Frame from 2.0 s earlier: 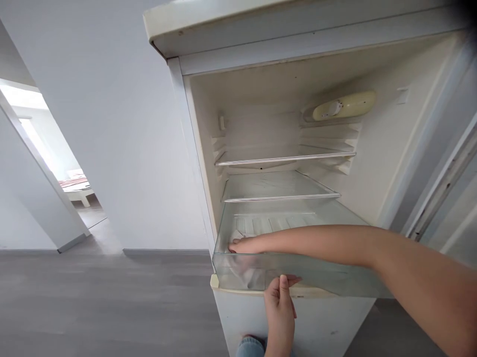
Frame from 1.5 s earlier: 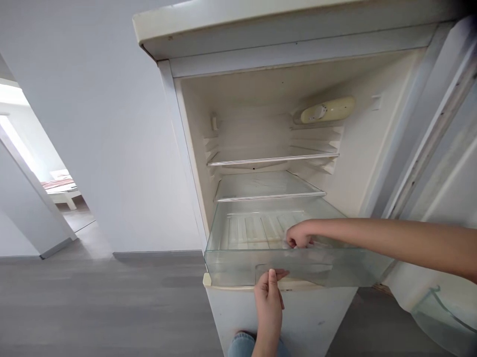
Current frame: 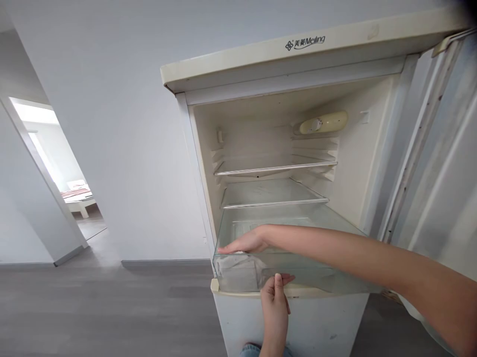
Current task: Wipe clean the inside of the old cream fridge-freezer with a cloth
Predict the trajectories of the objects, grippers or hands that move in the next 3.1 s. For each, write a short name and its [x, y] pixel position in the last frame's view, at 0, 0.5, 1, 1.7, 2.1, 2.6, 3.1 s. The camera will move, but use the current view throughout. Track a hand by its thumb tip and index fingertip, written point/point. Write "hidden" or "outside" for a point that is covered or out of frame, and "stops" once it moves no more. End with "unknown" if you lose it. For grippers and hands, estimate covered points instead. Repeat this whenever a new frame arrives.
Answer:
white cloth: [238, 269] [289, 261] [316, 262] [352, 262] [352, 266] [358, 252] [332, 231]
clear plastic crisper drawer: [283, 250] [286, 249] [288, 248] [285, 247] [286, 246] [285, 246] [282, 231]
left hand: [278, 271]/[292, 280] [281, 273]/[295, 281] [276, 269]/[289, 277] [277, 270]/[288, 276] [265, 278]/[272, 281] [228, 281]/[214, 269] [230, 260]/[221, 246]
right hand: [216, 253]/[221, 267] [282, 238]/[299, 262] unknown

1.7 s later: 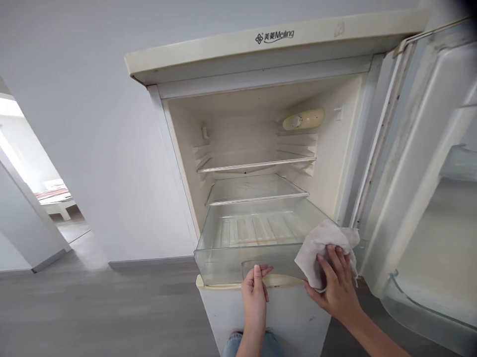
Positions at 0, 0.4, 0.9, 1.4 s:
white cloth: [324, 252] [323, 255] [330, 242] [310, 223]
clear plastic crisper drawer: [266, 241] [266, 240] [265, 240] [265, 226]
left hand: [257, 264]/[269, 268] [246, 272]/[254, 274] [211, 277]/[198, 266] [214, 256]/[206, 243]
right hand: [306, 275]/[317, 257] [299, 279]/[316, 250] [302, 250]/[323, 236] [292, 230]/[306, 216]

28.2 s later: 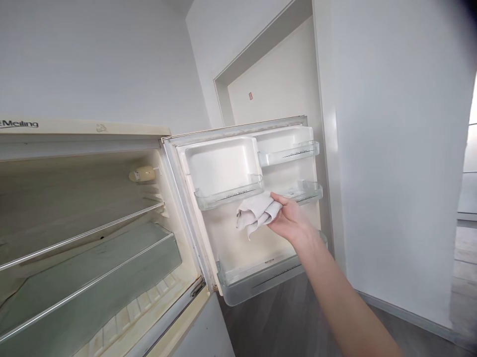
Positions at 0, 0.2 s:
white cloth: [257, 212] [271, 215]
right hand: [269, 195]/[264, 191] [283, 199]/[277, 192]

